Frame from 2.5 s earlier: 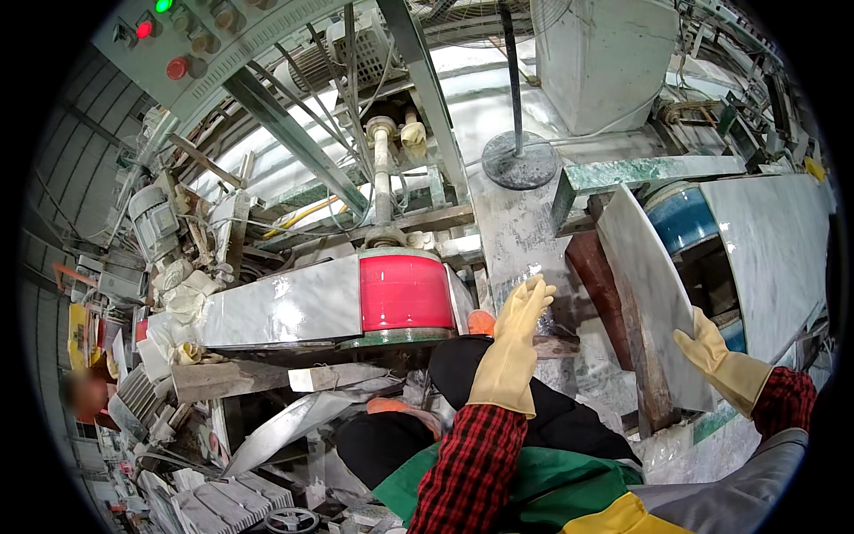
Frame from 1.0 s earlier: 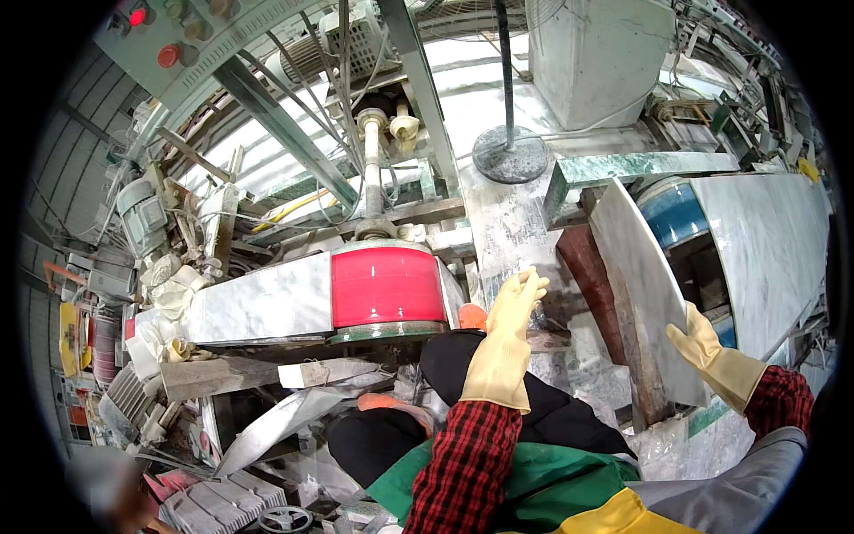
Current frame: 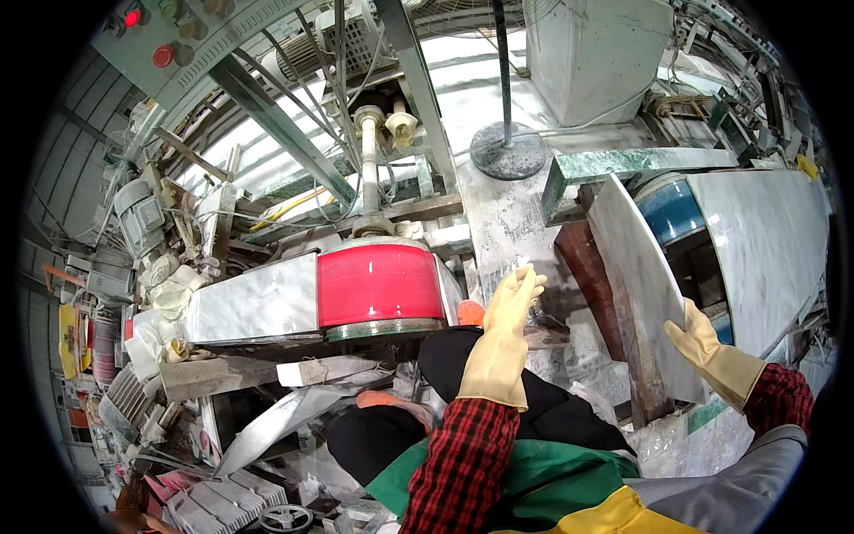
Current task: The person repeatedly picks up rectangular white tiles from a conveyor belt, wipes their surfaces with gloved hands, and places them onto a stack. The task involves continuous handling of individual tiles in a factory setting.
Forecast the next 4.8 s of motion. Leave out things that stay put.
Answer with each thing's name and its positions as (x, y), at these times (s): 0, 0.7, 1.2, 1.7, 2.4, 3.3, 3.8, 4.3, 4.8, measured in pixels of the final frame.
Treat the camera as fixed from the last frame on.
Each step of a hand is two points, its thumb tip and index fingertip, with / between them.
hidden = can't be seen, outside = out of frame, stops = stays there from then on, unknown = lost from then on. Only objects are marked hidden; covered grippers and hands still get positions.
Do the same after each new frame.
white marble tile: (645, 284) (647, 284) (648, 284) (648, 285) (648, 287) (514, 266) (438, 264) (415, 277) (387, 280)
left hand: (530, 270)/(532, 269) (529, 271)/(531, 270) (529, 272)/(529, 271) (528, 272)/(529, 270) (525, 274)/(526, 271) (524, 291)/(532, 263) (470, 286)/(485, 290) (415, 300)/(417, 282) (386, 298)/(385, 278)
right hand: (670, 325)/(674, 302) (669, 325)/(672, 302) (669, 325)/(673, 302) (668, 326)/(672, 301) (668, 325)/(673, 301) (605, 283)/(598, 266) (611, 224)/(610, 202) (547, 242)/(544, 238) (501, 225)/(499, 222)

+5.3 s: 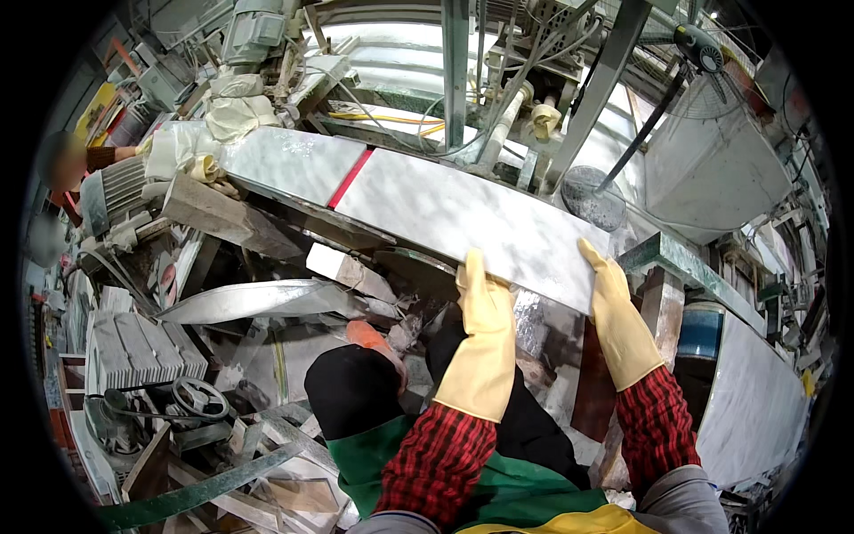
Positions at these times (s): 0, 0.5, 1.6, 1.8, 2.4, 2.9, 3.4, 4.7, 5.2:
white marble tile: (470, 223) (461, 208) (486, 223) (489, 216) (502, 225) (477, 200) stops
white marble tile: (737, 396) (737, 396) (718, 392) (715, 394) (716, 392) (716, 389) (695, 391) (687, 379) (686, 381)
left hand: (478, 254)/(487, 247) (558, 272)/(556, 263) (518, 262)/(530, 259) (512, 259)/(524, 255) (534, 268)/(536, 251) (565, 295)/(564, 280) (564, 295)/(560, 282) (607, 310)/(601, 315) (599, 313)/(594, 318)
right hand: (582, 243)/(572, 240) (563, 234)/(561, 231) (708, 403)/(734, 399) (700, 408)/(730, 406) (704, 409)/(744, 401) (715, 406)/(741, 397) (703, 386)/(712, 381) (670, 413)/(683, 397) (668, 413)/(682, 394)

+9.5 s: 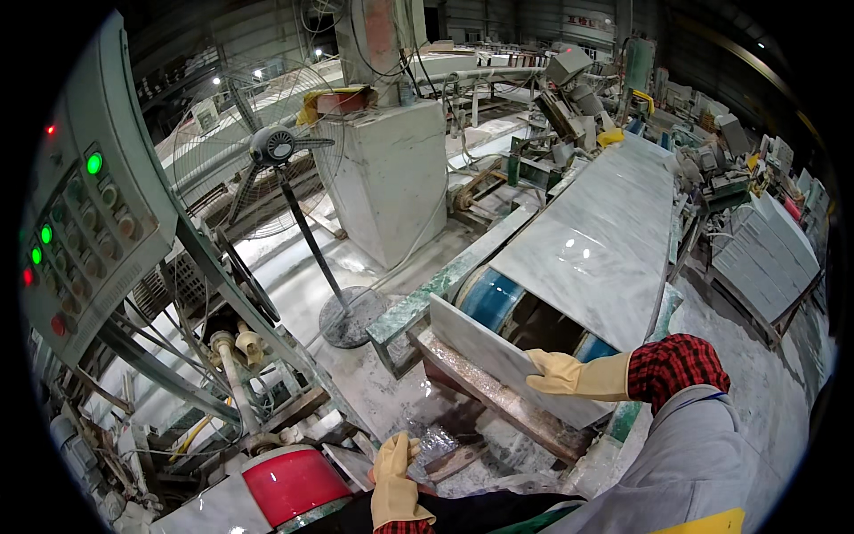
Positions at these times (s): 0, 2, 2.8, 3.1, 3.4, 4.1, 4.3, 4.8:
white marble tile: (508, 360) (507, 361) (510, 361) (510, 362) (493, 389) (334, 444) (317, 454) (304, 471)
left hand: (404, 433)/(409, 436) (405, 432)/(410, 434) (405, 433)/(411, 434) (403, 433)/(409, 435) (396, 440)/(403, 440) (338, 456)/(343, 443) (324, 460)/(324, 450) (305, 483)/(307, 468)
right hand: (531, 382)/(529, 357) (531, 382)/(527, 358) (531, 380)/(531, 359) (530, 379)/(530, 360) (510, 393)/(505, 372) (384, 390)/(371, 366) (431, 362)/(425, 348) (381, 410)/(379, 391)

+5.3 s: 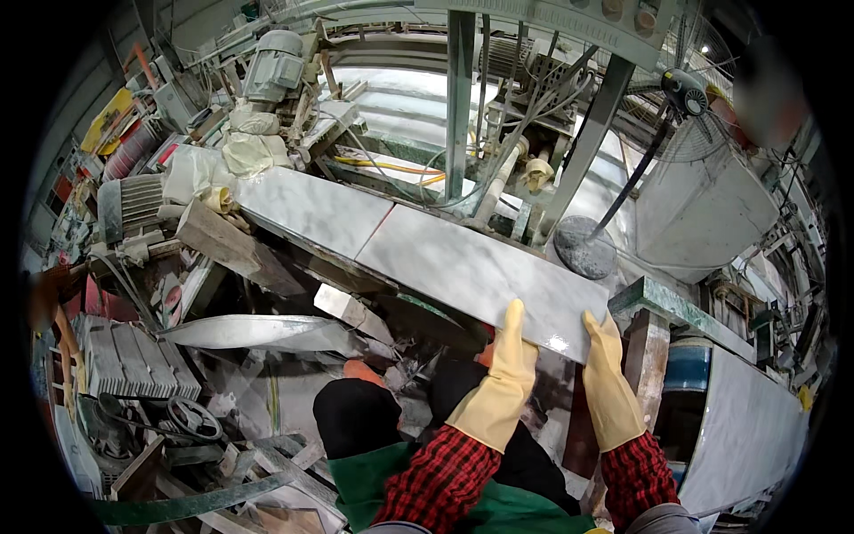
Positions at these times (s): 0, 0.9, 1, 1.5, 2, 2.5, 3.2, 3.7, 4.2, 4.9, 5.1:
white marble tile: (480, 276) (469, 269) (464, 270) (486, 272) (470, 270) (477, 273) (453, 264) (450, 263) (443, 255) stops
white marble tile: (726, 427) (726, 427) (726, 427) (726, 427) (726, 427) (726, 427) (726, 427) (726, 427) (726, 427) (702, 427) (702, 430)
left hand: (510, 303)/(535, 295) (552, 312)/(574, 315) (541, 313)/(565, 312) (530, 308)/(550, 303) (517, 315)/(532, 299) (544, 322)/(534, 307) (527, 312)/(523, 296) (522, 308)/(517, 290) (505, 314)/(513, 303) (515, 316)/(532, 312) (514, 316)/(534, 314)
right hand: (587, 311)/(590, 296) (561, 317)/(577, 298) (561, 313)/(574, 300) (655, 377)/(674, 363) (697, 429)/(716, 428) (701, 428)/(718, 430) (700, 427)/(716, 429) (701, 429)/(716, 431) (701, 429)/(713, 432) (693, 435)/(720, 434) (696, 434)/(726, 432)

